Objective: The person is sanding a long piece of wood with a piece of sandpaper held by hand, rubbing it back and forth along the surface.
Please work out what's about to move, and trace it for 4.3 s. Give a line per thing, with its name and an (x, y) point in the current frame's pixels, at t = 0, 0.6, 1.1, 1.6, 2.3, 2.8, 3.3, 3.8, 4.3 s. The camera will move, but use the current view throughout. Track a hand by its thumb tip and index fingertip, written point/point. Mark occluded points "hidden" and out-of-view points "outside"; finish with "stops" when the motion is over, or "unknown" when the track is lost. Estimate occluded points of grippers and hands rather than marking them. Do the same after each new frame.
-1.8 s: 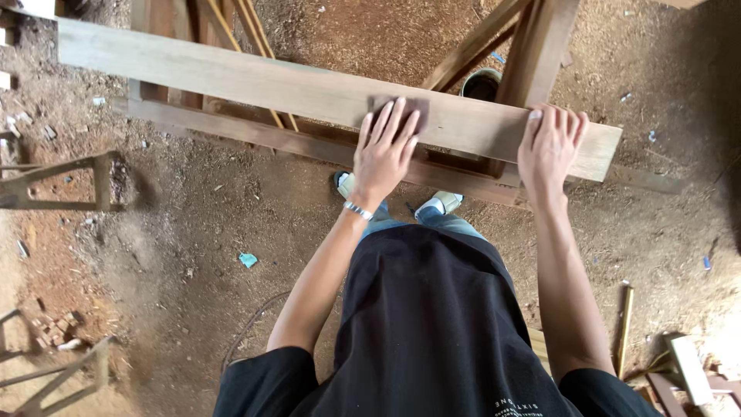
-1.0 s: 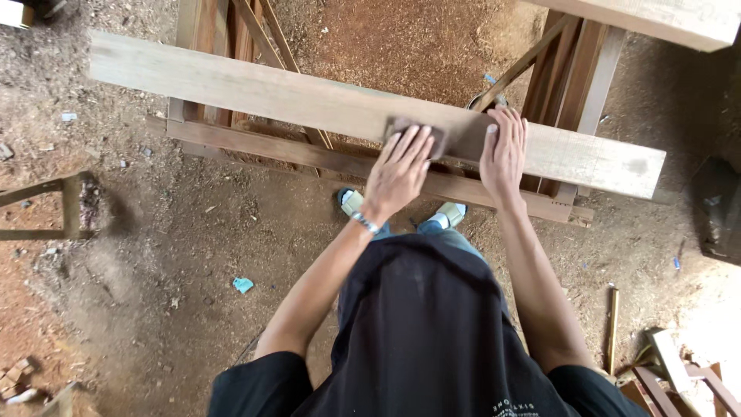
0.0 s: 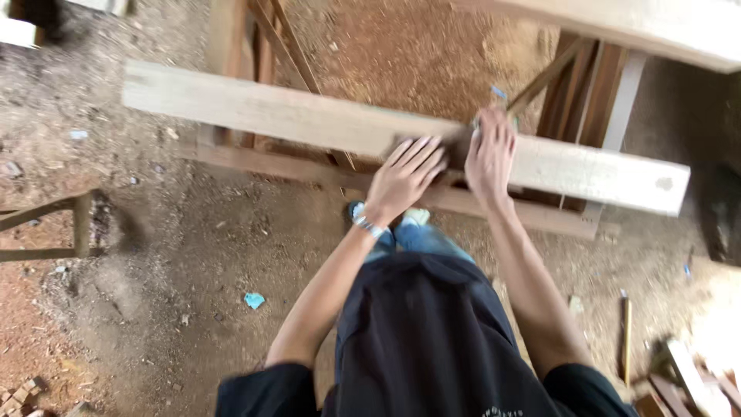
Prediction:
dark brown folded sandpaper: (419, 153) (410, 155) (403, 142) (386, 141) (331, 147) (305, 136) (293, 136) (284, 135) (225, 111)
left hand: (433, 169)/(440, 149) (426, 168)/(428, 145) (420, 158)/(420, 132) (408, 152)/(405, 126) (349, 167)/(351, 138) (320, 154)/(320, 128) (310, 150)/(309, 124) (303, 143)/(300, 117) (245, 116)/(238, 93)
right hand: (475, 134)/(480, 118) (462, 132)/(464, 112) (462, 128)/(463, 111) (453, 128)/(455, 107) (418, 124)/(417, 121) (344, 123)/(345, 105) stops

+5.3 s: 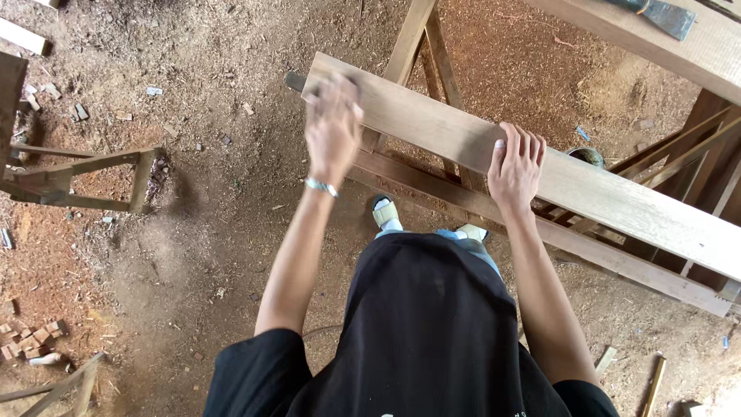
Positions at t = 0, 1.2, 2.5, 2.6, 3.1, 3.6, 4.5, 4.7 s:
dark brown folded sandpaper: (333, 94) (319, 72) (314, 78) (322, 61) (312, 88) (309, 94) (404, 131) (351, 95)
left hand: (355, 102)/(346, 78) (336, 81)/(324, 60) (323, 83)/(313, 65) (330, 64)/(319, 49) (324, 95)/(311, 76) (321, 112)/(306, 96) (415, 150)/(420, 127) (366, 119)/(365, 92)

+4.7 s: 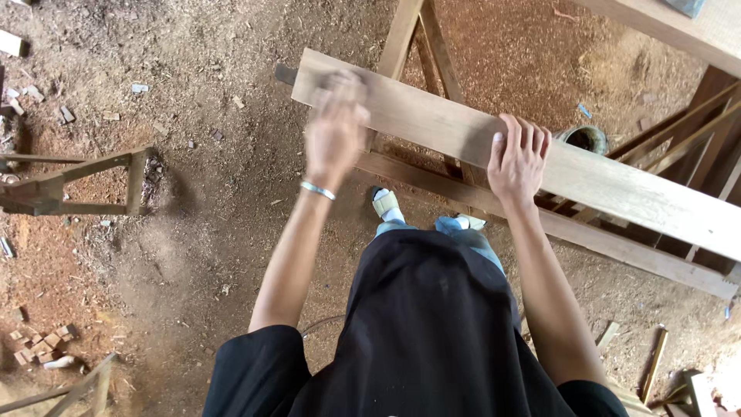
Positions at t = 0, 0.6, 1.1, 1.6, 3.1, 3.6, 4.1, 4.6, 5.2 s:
dark brown folded sandpaper: (343, 88) (382, 83) (409, 98) (418, 123) (334, 75) (345, 80) (403, 102) (420, 106) (422, 126)
left hand: (359, 112)/(356, 84) (393, 102)/(392, 96) (422, 115)/(426, 104) (432, 144)/(437, 118) (355, 90)/(342, 67) (357, 95)/(355, 76) (418, 118)/(415, 95) (429, 120)/(427, 98) (431, 146)/(434, 122)

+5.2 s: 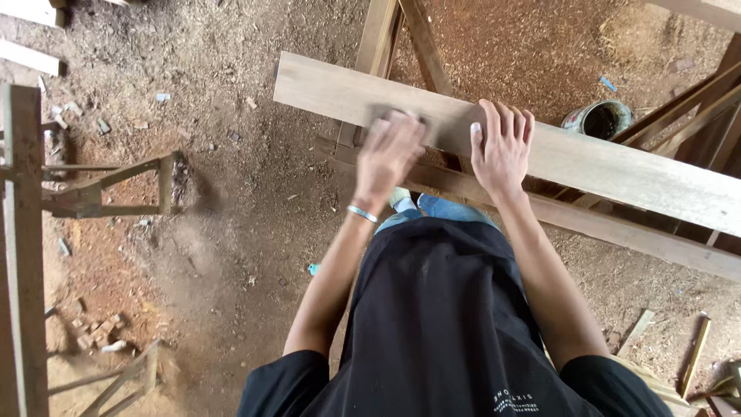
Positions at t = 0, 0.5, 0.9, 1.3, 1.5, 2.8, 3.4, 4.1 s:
dark brown folded sandpaper: (398, 123) (336, 109) (428, 147) (371, 114) (429, 157) (388, 145) (377, 125) (374, 115)
left hand: (411, 142)/(410, 117) (349, 119)/(349, 98) (429, 160)/(442, 143) (386, 140)/(385, 109) (440, 184)/(450, 160) (368, 142)/(384, 125) (391, 148)/(392, 120) (387, 136)/(386, 106)
right hand: (477, 123)/(488, 98) (482, 122)/(494, 96) (477, 133)/(484, 108) (478, 129)/(475, 121) (479, 125)/(473, 124) (480, 129)/(481, 142) (480, 121)/(480, 134) (476, 121)/(476, 134)

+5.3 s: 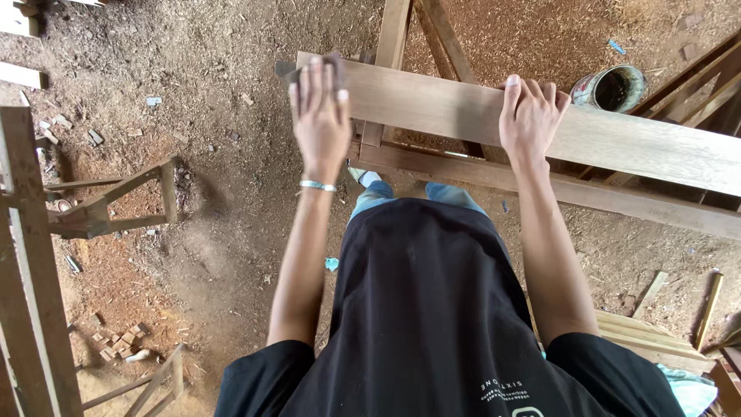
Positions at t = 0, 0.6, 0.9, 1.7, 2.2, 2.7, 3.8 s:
dark brown folded sandpaper: (317, 73) (316, 69) (411, 116) (363, 113) (401, 106) (354, 76) (307, 84)
left hand: (350, 94)/(336, 65) (346, 87)/(331, 57) (421, 133)/(422, 100) (376, 127)/(378, 103) (414, 125)/(412, 93) (378, 96)/(364, 64) (334, 100)/(322, 73)

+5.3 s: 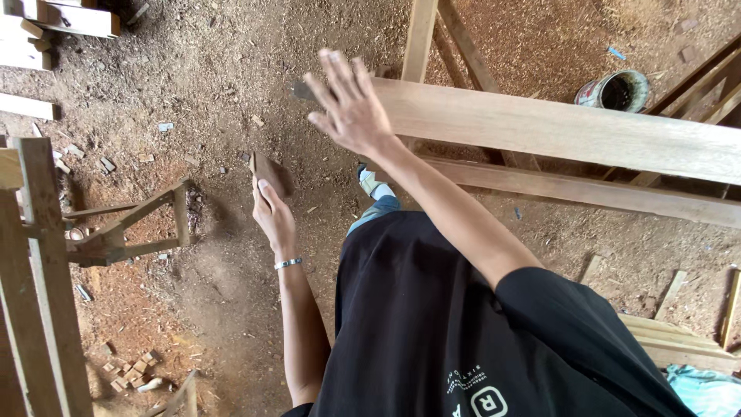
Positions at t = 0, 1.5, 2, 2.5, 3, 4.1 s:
dark brown folded sandpaper: (266, 176) (457, 104) (444, 105) (483, 108) (546, 127) (527, 115)
left hand: (261, 181)/(253, 174) (446, 116)/(453, 93) (405, 98)/(422, 92) (477, 126)/(479, 98) (456, 150)/(461, 112) (377, 109)/(359, 71)
right hand: (308, 117)/(307, 74) (460, 133)/(490, 99) (570, 124)/(511, 92) (476, 148)/(508, 103) (551, 125)/(572, 104) (493, 132)/(518, 97)

